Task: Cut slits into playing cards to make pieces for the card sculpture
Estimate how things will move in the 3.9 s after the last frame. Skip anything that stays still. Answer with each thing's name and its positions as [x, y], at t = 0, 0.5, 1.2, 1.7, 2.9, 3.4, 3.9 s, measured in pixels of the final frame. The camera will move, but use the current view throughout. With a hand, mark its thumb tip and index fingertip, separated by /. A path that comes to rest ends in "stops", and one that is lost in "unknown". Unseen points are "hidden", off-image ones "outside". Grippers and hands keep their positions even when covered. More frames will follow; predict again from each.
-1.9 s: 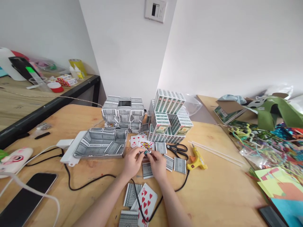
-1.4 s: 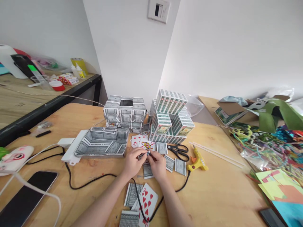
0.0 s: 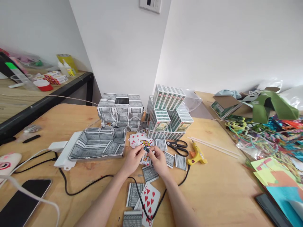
folded playing-card piece: [146, 156] [145, 158] [144, 161] [143, 160] [143, 159] [143, 158] [145, 148]
left hand: [145, 150]/[143, 156] [145, 150]/[142, 156] [146, 152]/[141, 157] [144, 151]/[138, 154] [144, 150]/[138, 153] [144, 149]/[138, 153] [142, 145]/[140, 149]

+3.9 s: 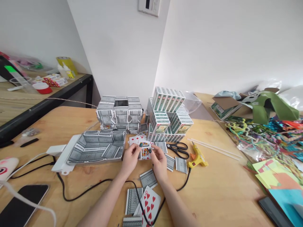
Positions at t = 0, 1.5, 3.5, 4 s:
left hand: [142, 148]/[140, 152] [143, 151]/[148, 148] [145, 161]/[145, 163] [144, 165]/[142, 166]

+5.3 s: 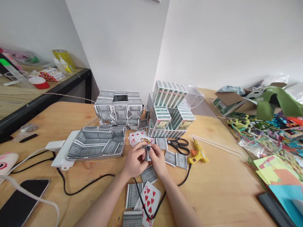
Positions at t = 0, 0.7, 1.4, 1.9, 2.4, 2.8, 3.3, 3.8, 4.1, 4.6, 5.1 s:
folded playing-card piece: [147, 153] [148, 153] [151, 151] [152, 151] [153, 151] [154, 151] [154, 151] [152, 153] [152, 152] [152, 146] [152, 146]
left hand: [144, 161]/[142, 162] [144, 162]/[143, 163] [147, 161]/[145, 162] [150, 156]/[150, 148] [151, 156]/[151, 145] [145, 148]/[149, 144] [147, 148]/[152, 146] [148, 149]/[152, 149] [147, 150]/[152, 148] [149, 151]/[152, 141] [150, 154]/[150, 140]
right hand: [149, 149]/[146, 146] [150, 150]/[150, 146] [151, 149]/[153, 142] [151, 149]/[153, 141] [151, 149]/[153, 141] [149, 150]/[156, 139] [149, 150]/[156, 138] [146, 153]/[153, 138] [146, 152]/[153, 138] [157, 146]/[158, 139] [158, 147]/[160, 138]

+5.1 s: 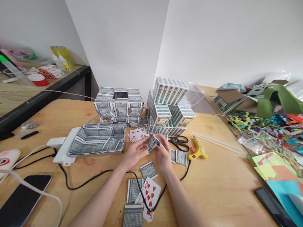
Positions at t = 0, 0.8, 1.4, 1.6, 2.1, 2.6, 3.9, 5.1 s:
folded playing-card piece: [152, 143] [152, 143] [149, 144] [149, 144] [148, 144] [148, 144] [144, 149] [161, 138]
left hand: [150, 151]/[150, 137] [149, 153]/[149, 136] [147, 152]/[149, 137] [148, 152]/[149, 138] [148, 152]/[149, 139] [146, 150]/[148, 137] [142, 141]/[142, 144] [145, 146]/[147, 146]
right hand: [158, 144]/[160, 135] [160, 148]/[159, 133] [153, 144]/[153, 136] [153, 144]/[152, 136] [152, 144]/[151, 136] [152, 145]/[151, 139] [145, 153]/[145, 151] [165, 142]/[168, 137]

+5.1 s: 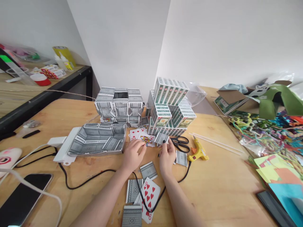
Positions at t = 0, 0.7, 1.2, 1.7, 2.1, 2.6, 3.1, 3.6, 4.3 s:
black queen playing card: [147, 139] [148, 141] [149, 141] [151, 142] [158, 139] [159, 138] [158, 139] [157, 141] [155, 143]
red jack playing card: hidden hidden hidden [149, 146] [149, 146] [148, 147] [144, 140] [144, 138] [148, 143]
left hand: [145, 146]/[147, 146] [147, 149]/[148, 139] [146, 146]/[149, 141] [142, 146]/[149, 143] [147, 151]/[147, 137] [148, 150]/[148, 139] [144, 145]/[143, 136] stops
right hand: [165, 143]/[169, 137] [160, 144]/[161, 142] [162, 146]/[161, 142] [160, 144]/[157, 140] [164, 143]/[160, 143] [164, 143]/[162, 141] [162, 143]/[167, 137] [160, 143]/[163, 142] [155, 145]/[155, 142]

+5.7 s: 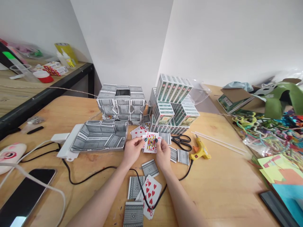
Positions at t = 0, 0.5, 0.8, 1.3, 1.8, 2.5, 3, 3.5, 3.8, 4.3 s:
left hand: [145, 141]/[146, 140] [145, 141]/[146, 142] [145, 141]/[146, 143] [145, 141]/[146, 143] [146, 141]/[146, 143] [147, 143]/[150, 140] [150, 144]/[149, 142] [149, 143]/[149, 144] [149, 144]/[145, 147] [146, 142]/[143, 148]
right hand: [157, 141]/[155, 143] [157, 141]/[155, 144] [155, 142]/[155, 142] [154, 142]/[155, 144] [153, 143]/[153, 141] [155, 142]/[154, 141] [154, 144]/[154, 146] [153, 144]/[155, 146] [152, 145]/[154, 147] [151, 145]/[152, 145]

